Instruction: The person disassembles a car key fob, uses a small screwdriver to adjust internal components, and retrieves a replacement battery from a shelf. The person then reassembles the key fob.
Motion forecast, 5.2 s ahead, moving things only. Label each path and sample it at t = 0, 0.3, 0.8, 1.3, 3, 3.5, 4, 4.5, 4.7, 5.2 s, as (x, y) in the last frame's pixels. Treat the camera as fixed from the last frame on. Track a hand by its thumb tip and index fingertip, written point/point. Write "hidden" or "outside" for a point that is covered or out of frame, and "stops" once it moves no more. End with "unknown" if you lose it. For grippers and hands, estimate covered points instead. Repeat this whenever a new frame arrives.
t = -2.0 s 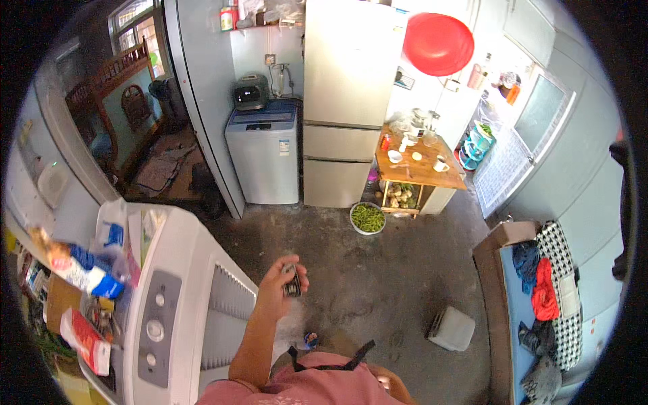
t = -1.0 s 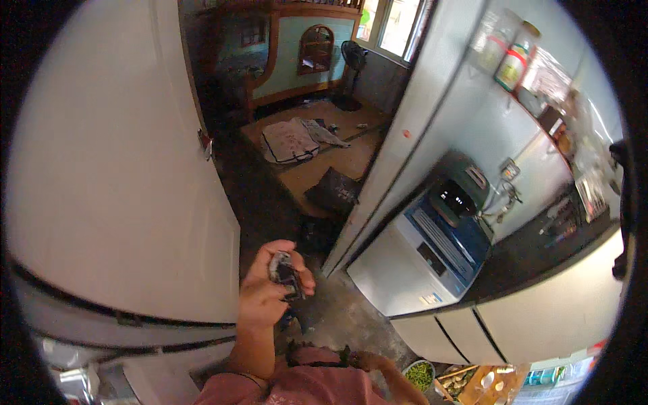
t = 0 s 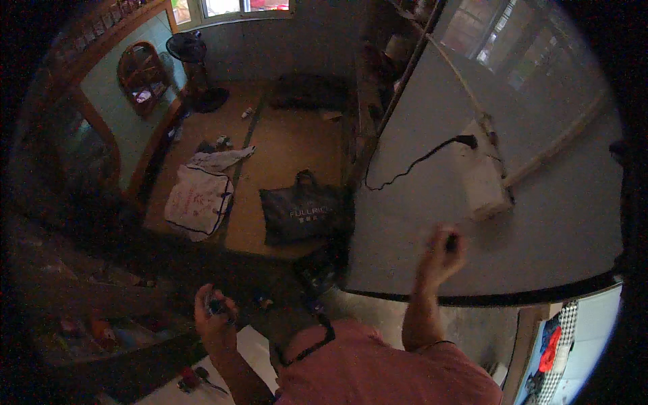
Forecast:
silver and black key fob body: (215, 303) (176, 246) (192, 151) (225, 75) (389, 11) (394, 11) (404, 4) outside stops
small black key fob cover: (452, 243) (505, 248) (439, 221) (386, 106) outside outside outside outside outside outside
Osram two-cell coin battery pack: hidden hidden hidden hidden (442, 10) (446, 12) outside outside stops
left hand: (227, 315)/(208, 287) (179, 259)/(176, 226) (187, 160)/(196, 137) (220, 75)/(229, 69) (390, 10)/(395, 14) (394, 10)/(400, 14) (406, 2)/(412, 7) outside stops
right hand: (439, 233)/(439, 237) (500, 224)/(510, 243) (434, 197)/(436, 212) (384, 96)/(384, 105) outside (443, 11)/(452, 19) outside outside outside outside

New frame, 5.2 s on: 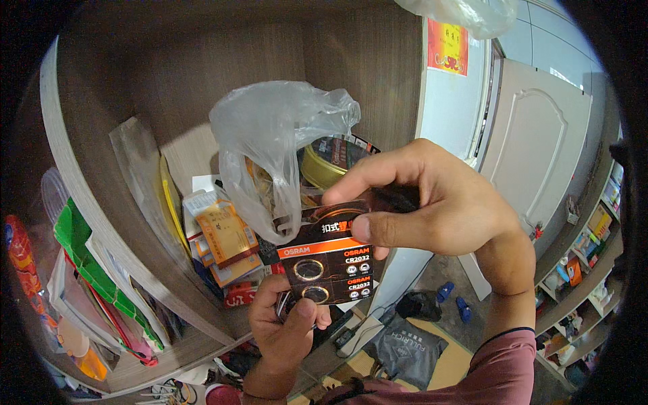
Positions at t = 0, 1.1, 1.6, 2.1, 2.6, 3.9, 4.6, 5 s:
silver and black key fob body: (287, 306) (301, 314) (294, 316) (290, 316) (270, 315) (246, 115) (246, 124) (246, 129)
small black key fob cover: (397, 196) (416, 200) (405, 197) (408, 249) (388, 190) (283, 103) hidden hidden
Osram two-cell coin battery pack: (326, 259) (345, 264) (337, 264) (387, 284) hidden hidden hidden hidden
translucent plastic bag: (275, 129) (275, 129) (275, 129) (275, 129) (275, 129) (267, 79) (305, 55) (305, 55)
left hand: (303, 302)/(302, 281) (325, 312)/(318, 293) (321, 309)/(312, 296) (286, 293)/(292, 293) (274, 303)/(269, 292) (274, 120)/(267, 116) (269, 148)/(269, 142) (259, 128)/(260, 127)
right hand: (353, 237)/(323, 209) (376, 242)/(350, 211) (366, 241)/(342, 214) (399, 257)/(375, 248) (356, 192)/(349, 176) (290, 117)/(289, 111) (291, 203)/(287, 198) (291, 108)/(291, 109)

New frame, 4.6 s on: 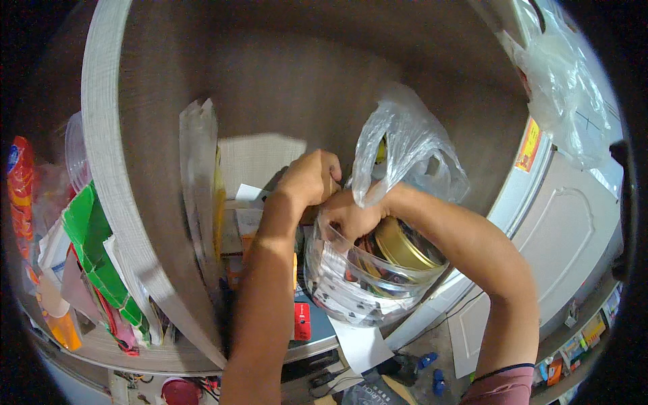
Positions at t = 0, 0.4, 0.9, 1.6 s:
silver and black key fob body: (325, 156) (320, 159) (323, 149) (423, 239)
small black key fob cover: hidden hidden (468, 163) (530, 253)
Osram single-cell coin battery pack: hidden (387, 190) (431, 192) (477, 278)
left hand: (332, 184)/(333, 178) (334, 164)/(334, 162) (355, 161)/(349, 158) (441, 296)/(447, 265)
right hand: (340, 252)/(335, 244) (383, 163)/(380, 162) (440, 166)/(439, 176) (498, 268)/(494, 268)

